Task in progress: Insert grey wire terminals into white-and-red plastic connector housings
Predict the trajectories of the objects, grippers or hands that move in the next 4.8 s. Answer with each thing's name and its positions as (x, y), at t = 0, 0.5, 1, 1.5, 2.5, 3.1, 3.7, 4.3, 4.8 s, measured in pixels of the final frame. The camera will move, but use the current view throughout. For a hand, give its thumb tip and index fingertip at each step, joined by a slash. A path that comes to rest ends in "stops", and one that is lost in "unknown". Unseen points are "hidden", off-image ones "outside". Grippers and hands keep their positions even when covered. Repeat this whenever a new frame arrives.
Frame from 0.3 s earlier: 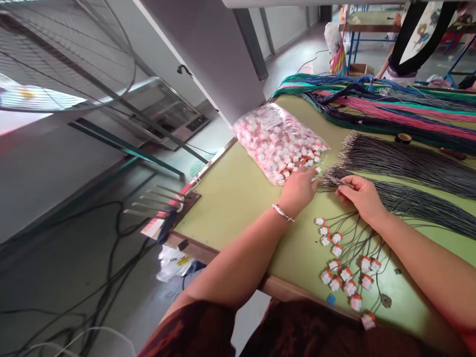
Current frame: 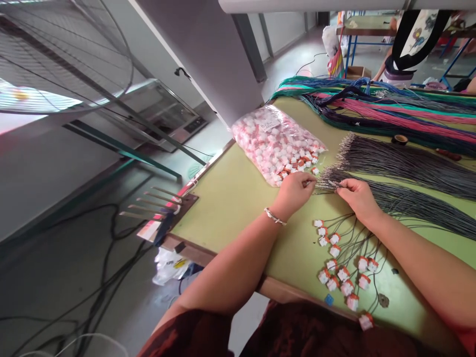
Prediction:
white-and-red connector housing: (312, 181) (324, 195) (324, 199) (324, 196) (329, 194) (330, 196) (329, 196) (330, 193) (328, 197)
left hand: (314, 184)/(319, 186) (328, 192)/(328, 191) (331, 191)/(329, 194) (328, 187)/(326, 191) (331, 195)/(329, 195) (334, 195)/(328, 193) (333, 197)/(327, 195) (331, 195)/(331, 198) (332, 200)/(328, 197)

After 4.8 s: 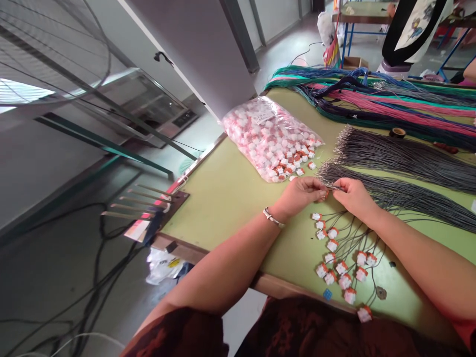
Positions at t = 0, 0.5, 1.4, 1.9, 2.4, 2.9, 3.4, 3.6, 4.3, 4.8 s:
white-and-red connector housing: (325, 192) (324, 193) (321, 192) (325, 192) (324, 193) (325, 195) (336, 237) (333, 239) stops
white-and-red connector housing: hidden hidden hidden (281, 199) (281, 199) (281, 199) (281, 199) (290, 196) (315, 187) (320, 191)
left hand: (330, 195)/(325, 192) (331, 193)/(325, 191) (327, 189)/(322, 188) (333, 191)/(322, 185) (331, 191)/(321, 188) (333, 192)/(323, 190) (336, 241)/(342, 243) (297, 200)/(292, 200) (322, 189)/(322, 184) (324, 192)/(323, 187)
right hand: (333, 193)/(333, 195) (332, 193)/(332, 195) (334, 195)/(332, 194) (331, 192)/(332, 193) (333, 193)/(332, 194) (332, 193)/(332, 193) (330, 184)/(331, 187) (328, 187)/(328, 183) (333, 189)/(339, 193) (335, 192)/(339, 195)

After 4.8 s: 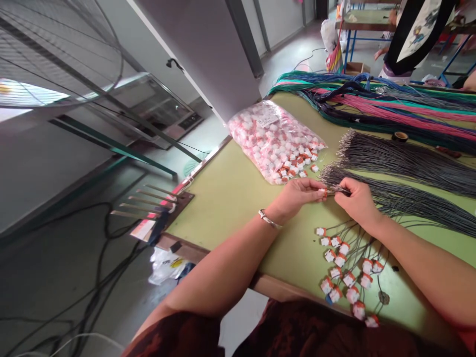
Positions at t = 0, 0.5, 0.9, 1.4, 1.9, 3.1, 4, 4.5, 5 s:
white-and-red connector housing: (323, 193) (325, 192) (325, 195) (324, 198) (323, 196) (325, 197) (317, 227) stops
white-and-red connector housing: hidden hidden hidden hidden hidden hidden (300, 180) (313, 186) (324, 198)
left hand: (327, 194)/(326, 189) (328, 191)/(324, 189) (330, 194)/(325, 191) (329, 193)/(325, 192) (327, 192)/(325, 190) (331, 193)/(327, 192) (297, 183)/(303, 184) (317, 190)/(320, 183) (330, 197)/(331, 197)
right hand: (338, 194)/(342, 197) (337, 196)/(340, 200) (337, 197)/(339, 200) (337, 200)/(340, 202) (338, 197)/(340, 200) (335, 198)/(335, 199) (332, 191)/(330, 189) (334, 189)/(336, 193) (334, 196)/(336, 197)

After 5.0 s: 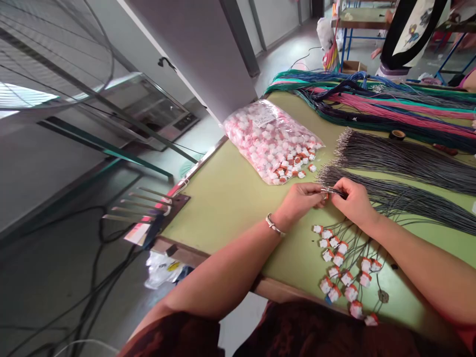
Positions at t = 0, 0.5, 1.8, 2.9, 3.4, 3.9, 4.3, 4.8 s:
white-and-red connector housing: (323, 197) (323, 193) (321, 188) (324, 192) (325, 192) (318, 205) stops
white-and-red connector housing: hidden hidden hidden hidden hidden hidden (307, 170) (322, 186)
small bunch of grey wires with terminals: (338, 192) (336, 187) (337, 192) (336, 191) (336, 192) (338, 178) (340, 184) (339, 185)
left hand: (329, 197)/(330, 196) (327, 194)/(327, 191) (325, 191)/(325, 185) (331, 189)/(328, 186) (331, 191)/(329, 188) (315, 182)/(321, 180) (308, 173)/(314, 170) (324, 187)/(321, 181)
right hand: (333, 195)/(334, 196) (332, 190)/(335, 193) (337, 197)/(334, 195) (333, 194)/(332, 196) (332, 196)/(332, 197) (334, 182)/(334, 179) (334, 187)/(336, 190) (335, 189)/(337, 191)

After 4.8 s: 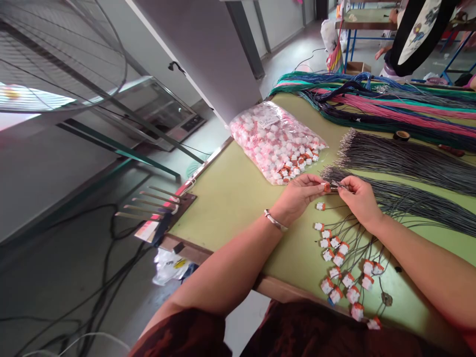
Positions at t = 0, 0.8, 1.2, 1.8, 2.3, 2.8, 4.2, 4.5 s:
white-and-red connector housing: (325, 186) (330, 189) (331, 190) (330, 193) (329, 191) (328, 191) (322, 211) (322, 211)
white-and-red connector housing: hidden (302, 178) (302, 178) (302, 178) (302, 178) (302, 178) (306, 179) (316, 184)
left hand: (327, 188)/(324, 182) (333, 193)/(330, 190) (332, 192)/(329, 188) (331, 193)/(329, 190) (334, 193)/(330, 191) (332, 194)/(330, 191) (307, 181)/(311, 179) (320, 181)/(318, 179)

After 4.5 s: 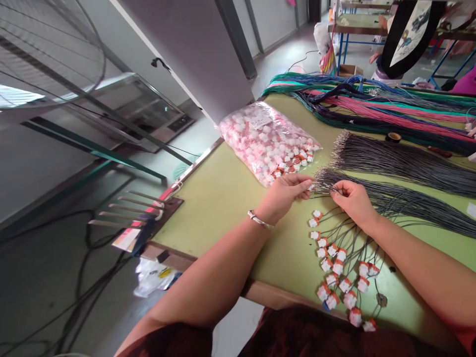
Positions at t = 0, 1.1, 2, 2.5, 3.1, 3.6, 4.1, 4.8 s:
white-and-red connector housing: (311, 186) (320, 191) (321, 193) (325, 193) stops
left hand: (315, 184)/(313, 181) (321, 187)/(322, 187) (325, 189)/(321, 190) (326, 196)/(321, 195) (324, 202)/(322, 207) (326, 191)/(324, 183) (327, 195)/(324, 193) (330, 197)/(327, 197)

